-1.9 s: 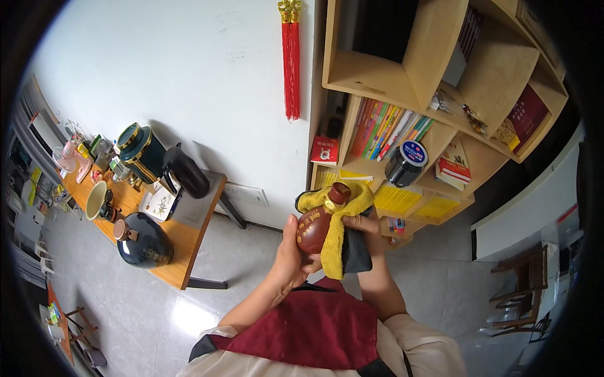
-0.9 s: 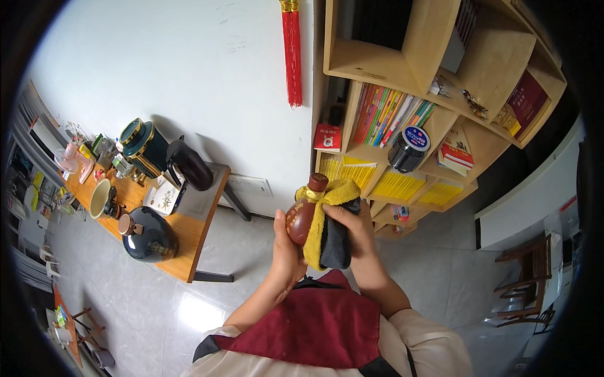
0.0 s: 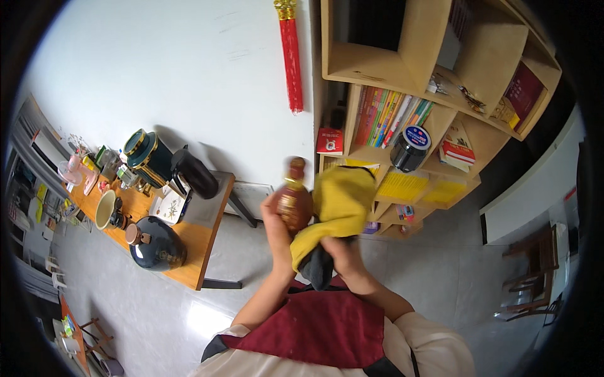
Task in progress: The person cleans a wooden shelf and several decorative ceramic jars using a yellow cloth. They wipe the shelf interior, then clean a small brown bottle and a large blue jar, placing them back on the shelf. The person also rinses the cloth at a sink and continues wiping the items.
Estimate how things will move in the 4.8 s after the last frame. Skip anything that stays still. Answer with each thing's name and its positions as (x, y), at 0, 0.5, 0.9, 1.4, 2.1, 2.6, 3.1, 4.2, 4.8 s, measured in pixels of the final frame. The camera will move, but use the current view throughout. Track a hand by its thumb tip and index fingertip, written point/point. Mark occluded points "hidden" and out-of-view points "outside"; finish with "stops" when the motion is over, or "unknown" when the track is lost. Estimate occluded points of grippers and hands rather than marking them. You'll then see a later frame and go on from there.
small brown ceramic bottle: (294, 203) (315, 224) (307, 201) (278, 222) (261, 268) (232, 298) (234, 319) (135, 269) (151, 244)
yellow and grey cloth: (332, 217) (336, 229) (323, 222) (329, 224) (290, 278) (253, 314) (306, 299) (204, 279) (191, 248)
left hand: (275, 210)/(285, 194) (283, 222)/(308, 210) (306, 204)/(299, 184) (258, 208)/(274, 198) (279, 264)/(279, 250) (244, 295)/(239, 288) (223, 307)/(233, 307) (144, 265)/(143, 263) (164, 247)/(153, 239)
right hand: (321, 235)/(323, 212) (336, 218)/(318, 202) (322, 200)/(319, 191) (342, 193)/(325, 190) (271, 259)/(264, 252) (250, 297)/(242, 298) (302, 290)/(294, 287) (207, 262)/(205, 264) (191, 247)/(199, 239)

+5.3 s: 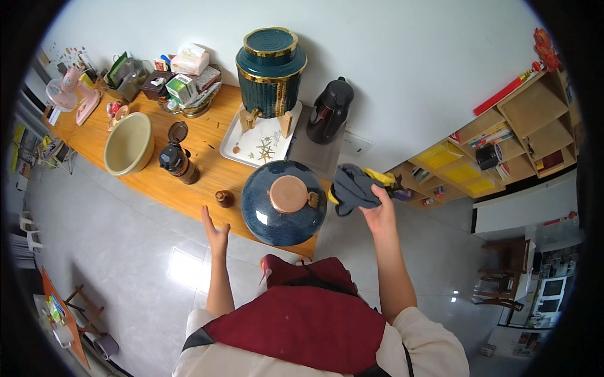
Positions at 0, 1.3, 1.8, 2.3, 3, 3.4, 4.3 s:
yellow and grey cloth: (359, 188) (290, 173) (233, 193) (284, 170) (268, 170) (314, 211) (307, 209)
large dark blue ceramic jar: (284, 203) (278, 202) (275, 198) (279, 208) (276, 207) (274, 203) (296, 199)
left hand: (228, 223)/(207, 204) (302, 206)/(251, 195) (301, 196)/(260, 191) (295, 200)/(254, 194) (285, 202)/(255, 195) (273, 205)/(247, 190) (297, 192)/(299, 177)
right hand: (374, 186)/(369, 175) (302, 185)/(290, 174) (239, 197)/(236, 197) (286, 174)/(283, 183) (270, 170)/(264, 179) (314, 210)/(308, 208) (296, 225)/(306, 208)

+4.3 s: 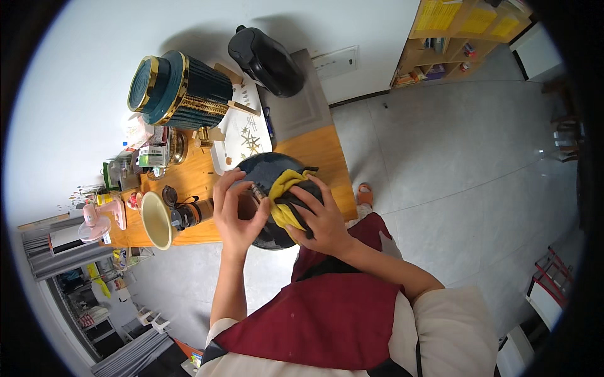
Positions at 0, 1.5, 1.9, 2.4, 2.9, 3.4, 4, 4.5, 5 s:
yellow and grey cloth: (293, 201) (278, 161) (325, 200) (322, 158) (318, 213) (319, 187) (297, 164) (343, 178) (303, 212)
large dark blue ceramic jar: (273, 200) (272, 198) (274, 199) (273, 203) (273, 195) (286, 202) (290, 209) (290, 190) (292, 206)
left hand: (264, 199)/(251, 185) (253, 183)/(234, 155) (248, 177)/(261, 158) (246, 213)/(265, 199) (252, 207)/(267, 195) (276, 192)/(276, 173) (277, 187)/(290, 162) (281, 195)/(288, 185) (282, 169)/(278, 162)
right hand: (292, 224)/(290, 202) (281, 165)/(283, 147) (322, 200)/(323, 190) (312, 164)/(321, 154) (312, 215)/(320, 202) (311, 200)/(330, 183) (291, 177)/(296, 156) (341, 183)/(339, 173) (280, 220)/(291, 210)

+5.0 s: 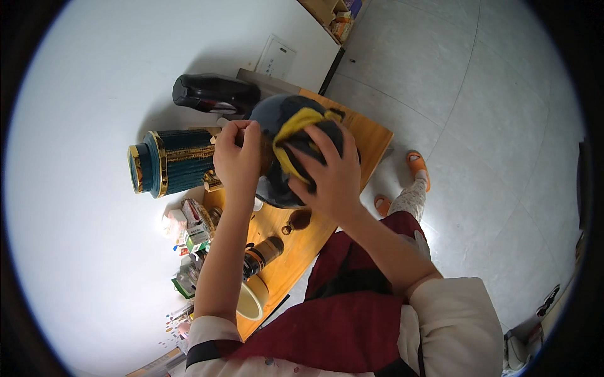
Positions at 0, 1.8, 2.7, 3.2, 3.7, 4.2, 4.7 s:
yellow and grey cloth: (307, 146) (342, 102) (323, 181) (382, 99) (325, 198) (321, 371) outside
large dark blue ceramic jar: (293, 151) (297, 139) (307, 134) (297, 146) (292, 137) (292, 137) hidden
left hand: (252, 125)/(251, 129) (258, 112)/(263, 109) (263, 111)/(258, 99) (266, 122)/(255, 102) (275, 252)/(270, 231) outside outside
right hand: (296, 175)/(290, 151) (344, 98)/(337, 101) (324, 172)/(304, 170) (377, 88)/(351, 91) (343, 166)/(315, 180) (300, 361)/(303, 360) outside/(279, 376)

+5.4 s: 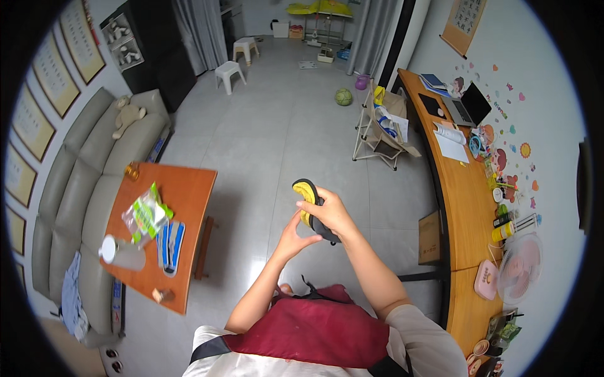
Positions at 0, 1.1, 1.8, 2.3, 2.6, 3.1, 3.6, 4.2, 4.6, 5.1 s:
yellow and grey cloth: (313, 210) (291, 38) (271, 22) (281, 14) (270, 9) (257, 6) outside (220, 2) (221, 4) (220, 8)
left hand: (320, 239)/(307, 211) (296, 38)/(299, 42) (265, 17)/(268, 18) (273, 15)/(276, 17) (264, 13)/(268, 14) (252, 6)/(254, 6) outside (218, 1)/(219, 1) (217, 5)/(218, 4) (216, 9)/(217, 8)
right hand: (299, 205)/(301, 196) (294, 24)/(295, 18) (276, 24)/(275, 24) (286, 12)/(284, 11) (270, 5)/(268, 4) (262, 5)/(261, 6) outside (224, 0)/(222, 0) (210, 6)/(209, 6) (211, 5)/(211, 6)

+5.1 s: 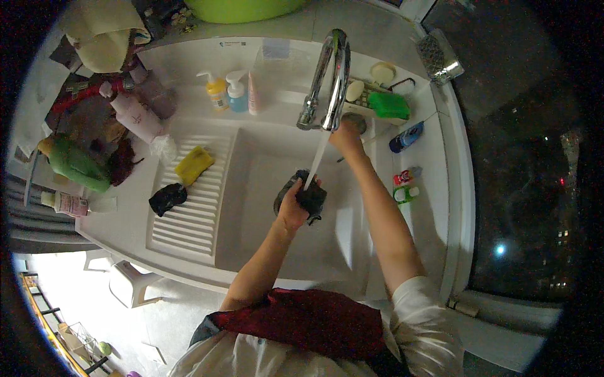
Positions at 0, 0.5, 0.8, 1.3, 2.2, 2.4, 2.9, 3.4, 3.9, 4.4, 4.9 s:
yellow and grey cloth: (301, 196) (301, 204) (294, 205) (298, 200) (302, 205) (296, 206) (304, 200) (298, 199) (295, 208) (297, 203) (301, 202)
left hand: (296, 177)/(312, 176) (293, 193)/(302, 194) (292, 192)/(303, 192) (301, 189)/(307, 186) (290, 178)/(299, 182) (295, 188)/(301, 188) (286, 178)/(285, 174) (287, 176)/(295, 178) (292, 185)/(299, 191) (281, 167)/(280, 168) (289, 176)/(301, 180)
right hand: (325, 131)/(327, 126) (335, 136)/(337, 129) (328, 131)/(327, 125) (323, 152)/(321, 147) (297, 215)/(298, 190) (285, 210)/(293, 198) (314, 197)/(311, 194) (290, 208)/(292, 192) (285, 208)/(293, 201) (312, 210)/(306, 203) (291, 209)/(293, 195)

